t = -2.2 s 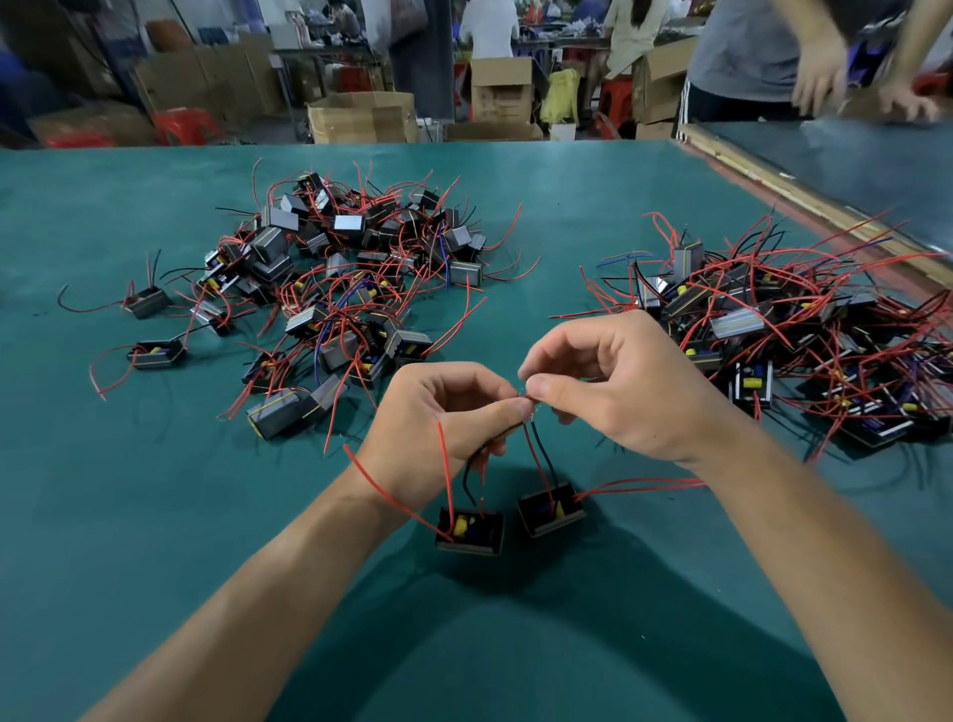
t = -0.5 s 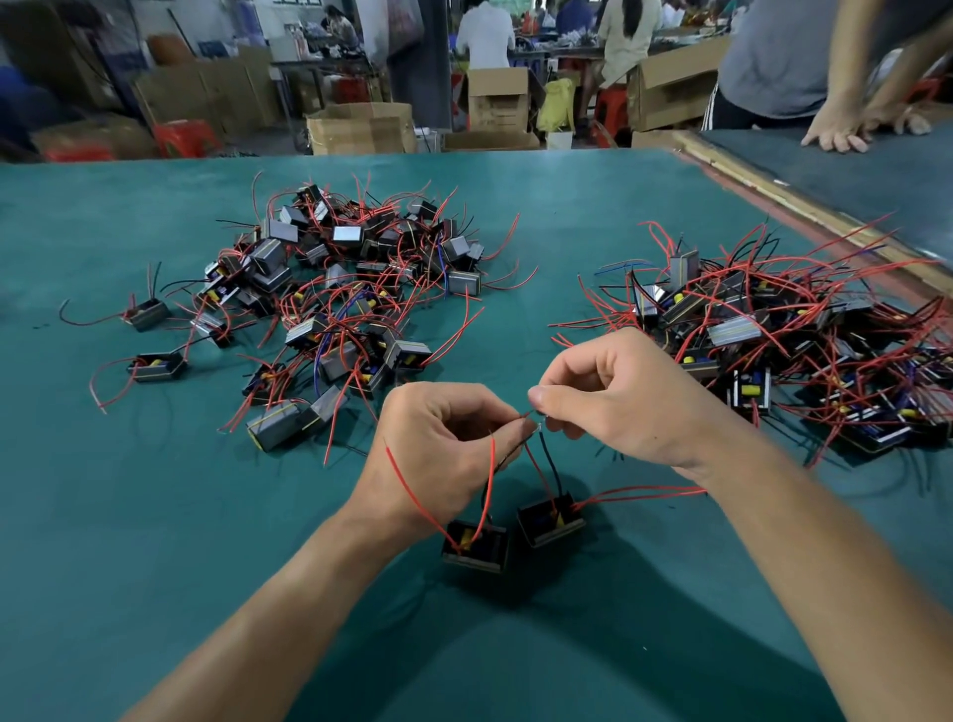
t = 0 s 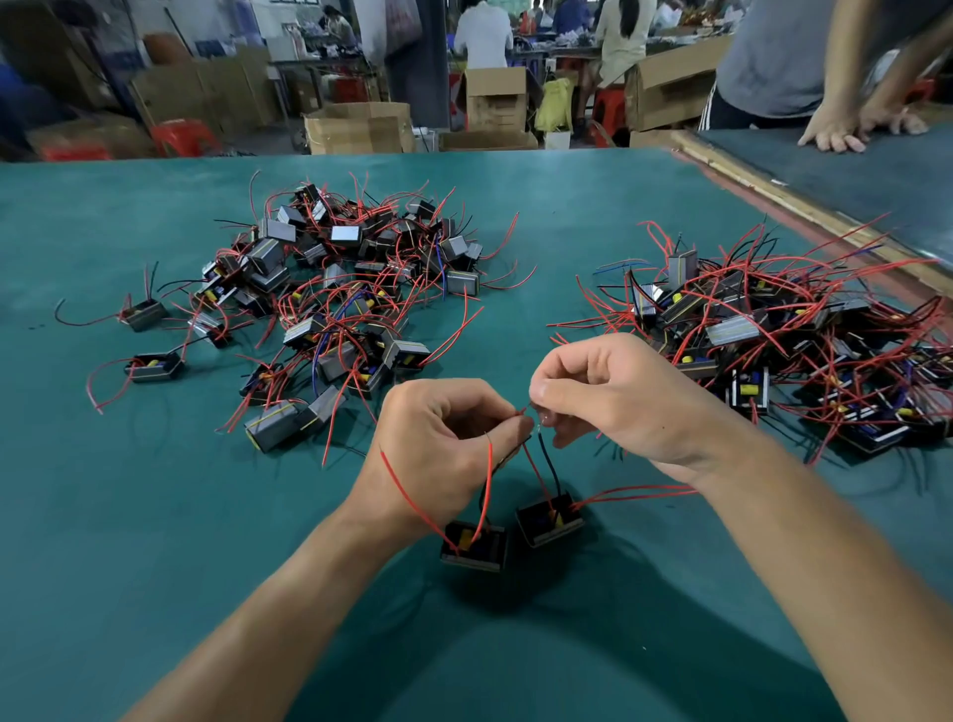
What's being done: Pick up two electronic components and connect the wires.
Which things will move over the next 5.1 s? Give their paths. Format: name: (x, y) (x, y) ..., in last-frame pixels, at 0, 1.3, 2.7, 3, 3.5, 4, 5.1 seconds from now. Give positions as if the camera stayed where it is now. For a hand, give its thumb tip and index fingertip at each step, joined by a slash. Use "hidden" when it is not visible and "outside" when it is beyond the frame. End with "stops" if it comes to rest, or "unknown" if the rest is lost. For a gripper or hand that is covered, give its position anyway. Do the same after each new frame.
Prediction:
left hand: (529, 418)/(521, 438) (517, 393)/(523, 387) (519, 406)/(521, 440) (525, 414)/(517, 446) (521, 417)/(523, 429) (518, 422)/(522, 434) (513, 420)/(520, 431)
right hand: (524, 389)/(534, 414) (508, 435)/(527, 454) (516, 407)/(512, 403) (516, 412)/(525, 421) (520, 396)/(534, 414) (519, 406)/(509, 409) (524, 419)/(528, 428)

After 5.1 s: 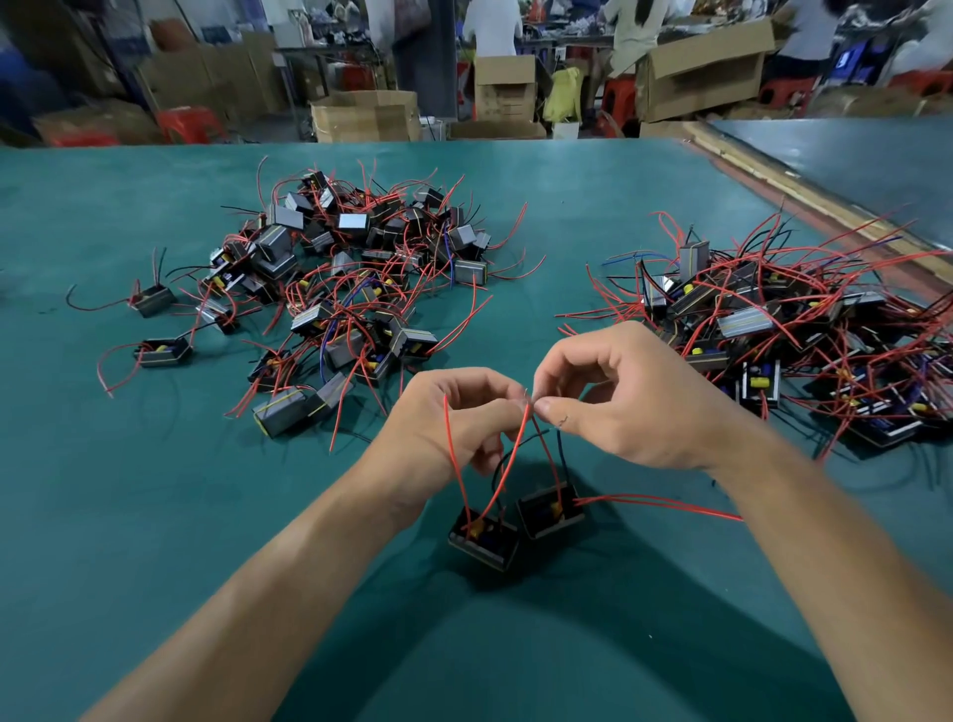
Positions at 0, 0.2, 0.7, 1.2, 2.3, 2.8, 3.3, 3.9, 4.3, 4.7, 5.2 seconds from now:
left hand: (525, 408)/(532, 419) (524, 403)/(530, 415) (534, 413)/(538, 426) (540, 435)/(535, 446) (536, 426)/(536, 440) (542, 444)/(534, 446) (530, 425)/(527, 441) (527, 415)/(526, 431) (538, 415)/(535, 425) stops
right hand: (536, 408)/(540, 416) (534, 394)/(539, 408) (539, 405)/(544, 413) (530, 415)/(519, 414) (532, 398)/(533, 408) (537, 416)/(537, 429) (527, 413)/(547, 438) (532, 407)/(532, 402) (541, 405)/(537, 408) (543, 394)/(548, 412) (539, 400)/(551, 418)

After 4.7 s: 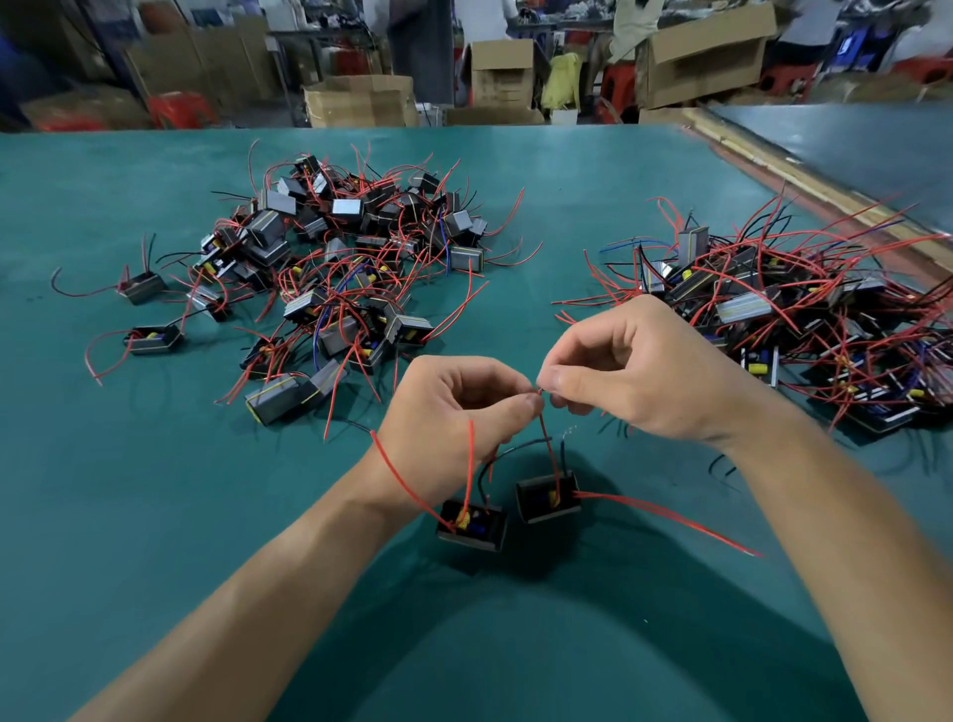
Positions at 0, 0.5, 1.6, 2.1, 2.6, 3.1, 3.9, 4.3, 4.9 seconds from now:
black electronic module with red and black wires: (472, 524) (474, 526) (464, 522) (464, 530) (518, 444) (590, 357) (607, 320) (615, 314) (615, 314)
black electronic module with long red leads: (548, 497) (549, 495) (548, 504) (549, 502) (566, 417) hidden hidden hidden hidden
black electronic module with red, black and blue wires: hidden hidden hidden hidden hidden hidden (409, 423) (469, 452) (474, 428)
black electronic module with yellow part and red wires: hidden hidden hidden hidden hidden hidden (430, 378) (499, 401) (565, 436)
left hand: (533, 399)/(535, 413) (537, 397)/(539, 411) (541, 430)/(539, 445) (542, 429)/(544, 443) (499, 352)/(511, 382) (375, 326)/(335, 278) (405, 353)/(412, 359) (468, 376)/(473, 376) (443, 359)/(427, 316)
right hand: (540, 377)/(545, 396) (536, 384)/(548, 401) (544, 418)/(556, 429) (539, 416)/(561, 424) (601, 311)/(601, 329) (664, 272)/(681, 220) (567, 359)/(589, 317) (496, 411)/(492, 386) (534, 381)/(552, 401)

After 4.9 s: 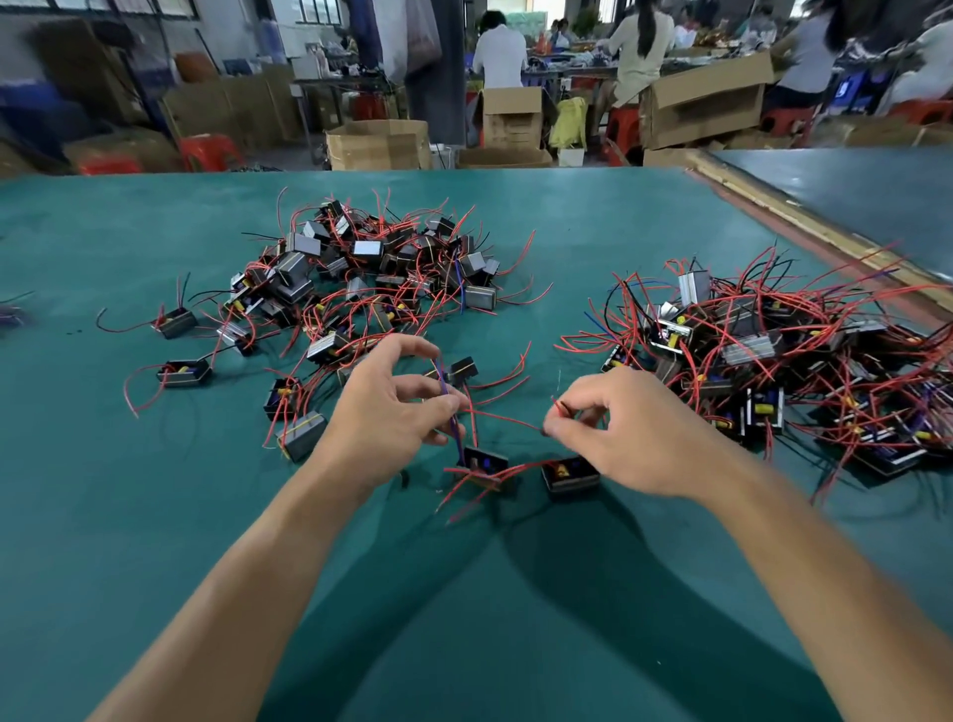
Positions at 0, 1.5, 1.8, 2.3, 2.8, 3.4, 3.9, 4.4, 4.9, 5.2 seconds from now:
black electronic module with red, black and blue wires: (482, 466) (474, 470) (480, 470) (478, 479) (491, 467) (482, 461) (498, 470) (495, 468) (497, 476) (499, 487)
black electronic module with yellow part and red wires: (570, 475) (548, 478) (548, 477) (548, 476) (547, 476) (546, 474) (547, 475) (541, 480) (549, 479) (551, 478)
left hand: (454, 398)/(439, 358) (475, 406)/(472, 417) (480, 414)/(503, 436) (473, 436)/(488, 437) (522, 490)/(517, 454) (498, 413)/(496, 434) (508, 417)/(516, 439) (504, 407)/(512, 426) (499, 409)/(509, 436) (513, 417)/(512, 457)
right hand: (541, 422)/(558, 440) (541, 439)/(521, 421) (545, 410)/(520, 419) (528, 416)/(540, 433) (537, 407)/(542, 415) (536, 410)/(511, 422) (513, 427)/(514, 445) (513, 448)/(517, 465) (520, 424)/(526, 438) (528, 408)/(518, 409)

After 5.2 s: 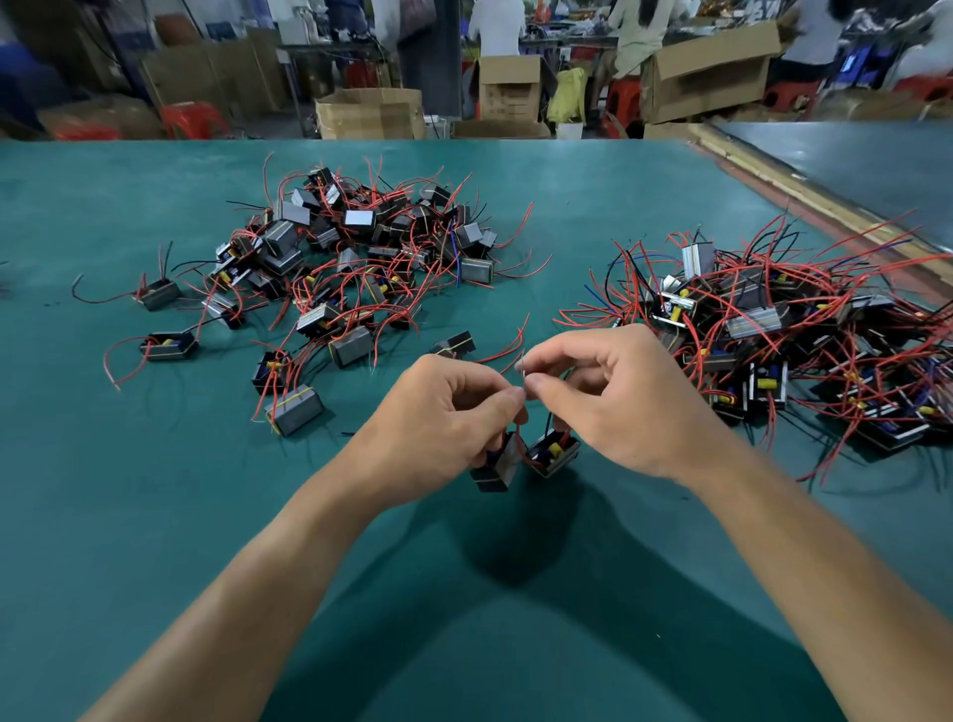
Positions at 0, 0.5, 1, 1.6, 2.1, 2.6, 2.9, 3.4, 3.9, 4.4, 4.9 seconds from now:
right hand: (530, 381)/(520, 381) (524, 391)/(510, 396) (523, 400)/(521, 403) (530, 393)/(523, 404) (530, 386)/(522, 397) (538, 394)/(521, 404) (527, 393)/(532, 408) (532, 403)/(529, 414) (536, 400)/(526, 398) (526, 404)/(530, 400) (528, 401)/(543, 438)

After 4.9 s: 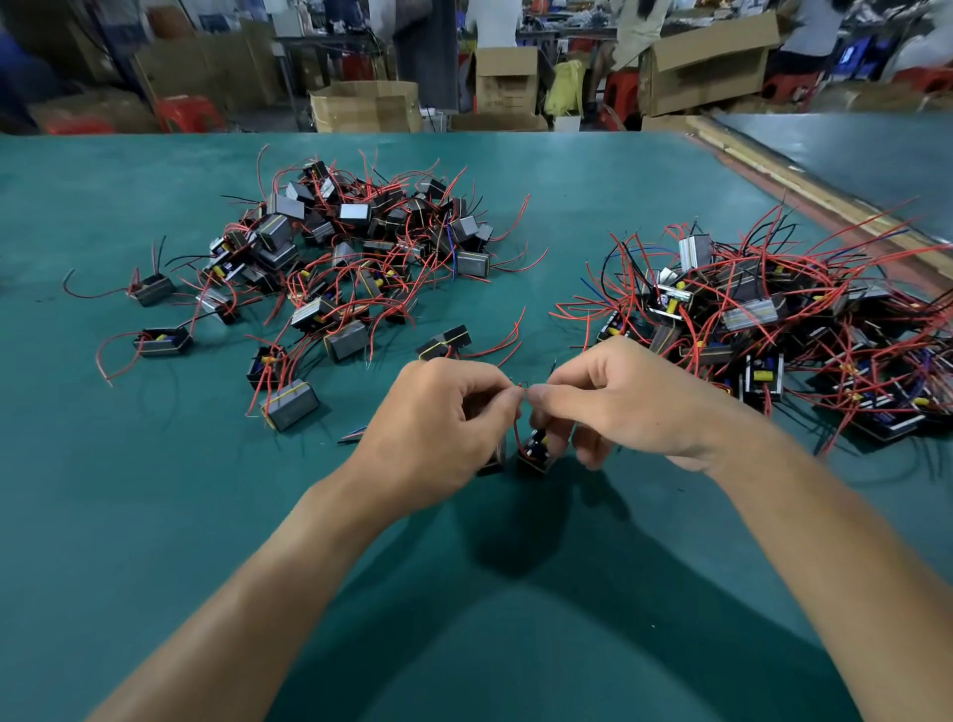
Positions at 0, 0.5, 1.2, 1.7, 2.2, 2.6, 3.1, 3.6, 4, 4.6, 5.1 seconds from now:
left hand: (512, 388)/(508, 426) (516, 391)/(511, 423) (525, 397)/(511, 436) (523, 399)/(515, 432) (518, 395)/(505, 432) (523, 396)/(512, 433) (489, 397)/(528, 401) (498, 387)/(507, 380) (507, 383)/(511, 397) (507, 391)/(519, 392) (523, 401)/(512, 408)
right hand: (524, 393)/(539, 430) (528, 386)/(523, 408) (530, 391)/(538, 402) (530, 417)/(534, 404) (529, 399)/(527, 405) (531, 394)/(546, 413) (550, 341)/(550, 361) (539, 357)/(528, 371) (540, 369)/(519, 378) (528, 373)/(507, 364) (531, 367)/(533, 378)

